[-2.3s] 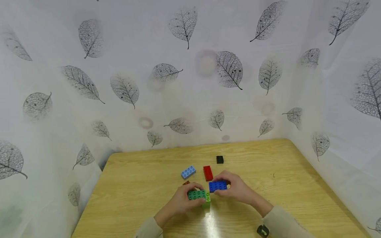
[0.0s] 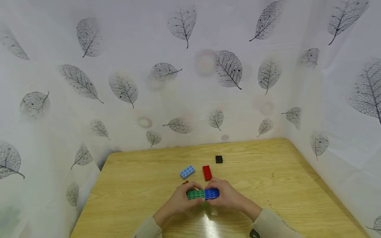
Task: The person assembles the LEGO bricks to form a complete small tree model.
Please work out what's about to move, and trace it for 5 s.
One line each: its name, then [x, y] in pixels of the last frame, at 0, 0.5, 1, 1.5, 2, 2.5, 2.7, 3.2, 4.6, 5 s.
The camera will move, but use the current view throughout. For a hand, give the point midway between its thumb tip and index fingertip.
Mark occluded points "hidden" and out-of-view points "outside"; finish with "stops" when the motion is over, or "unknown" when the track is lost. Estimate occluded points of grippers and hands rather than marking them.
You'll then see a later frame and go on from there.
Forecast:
light blue 2x4 LEGO brick: [188, 172] [188, 172] [188, 172] [188, 172] [188, 172] [188, 171] [188, 171] [187, 171] [198, 187] [200, 191]
left hand: [203, 195] [203, 195] [197, 187] [184, 172] [183, 173] [184, 175] [184, 175] [183, 175] [193, 190] [195, 194]

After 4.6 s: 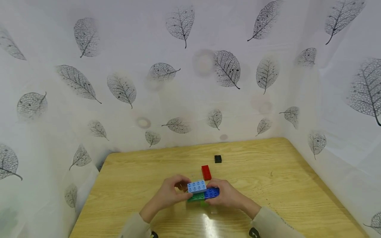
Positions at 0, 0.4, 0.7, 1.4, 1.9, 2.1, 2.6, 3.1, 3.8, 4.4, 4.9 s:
left hand: [192, 190] [194, 194] [194, 195] [195, 195] stops

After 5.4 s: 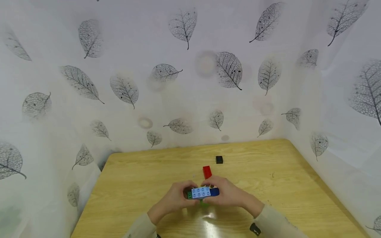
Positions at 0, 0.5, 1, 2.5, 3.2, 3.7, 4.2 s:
black 2x2 LEGO brick: [219, 159] [219, 159] [219, 159] [217, 161] [214, 174] [215, 186] [215, 190]
right hand: [203, 193] [217, 164] [221, 159] [217, 162] [213, 176] [214, 187] [214, 192]

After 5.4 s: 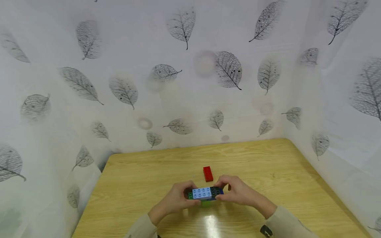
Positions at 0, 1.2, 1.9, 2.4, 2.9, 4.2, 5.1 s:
red 2x4 LEGO brick: [208, 174] [208, 174] [208, 174] [208, 174] [209, 174] [204, 173] [206, 184]
left hand: [200, 198] [188, 191] [196, 199] stops
right hand: [214, 194] [212, 193] [211, 186] [213, 169] [210, 171] [208, 174] [210, 184]

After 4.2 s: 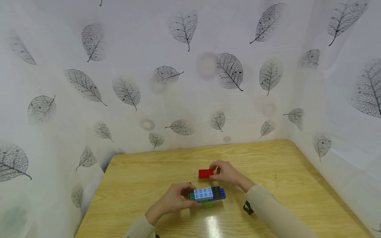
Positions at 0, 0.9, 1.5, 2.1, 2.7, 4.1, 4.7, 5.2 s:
red 2x4 LEGO brick: [206, 173] [207, 184] [207, 190] stops
right hand: [210, 175] [211, 184] [211, 191] [213, 192] [212, 192] [211, 192] [214, 193] [214, 193]

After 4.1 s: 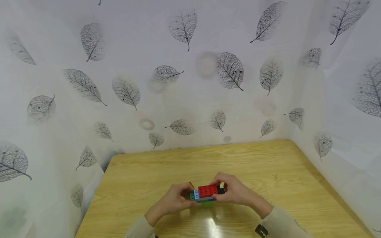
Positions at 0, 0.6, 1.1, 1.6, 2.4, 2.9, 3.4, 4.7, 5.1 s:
brown 2x2 LEGO brick: [190, 184] [190, 184] [190, 184] [190, 184] [190, 184] [188, 186] [186, 183] [204, 185] [206, 187]
left hand: [196, 200] [197, 198] [193, 193] [185, 187] [187, 187] [187, 188] [186, 185] [202, 187] [204, 189]

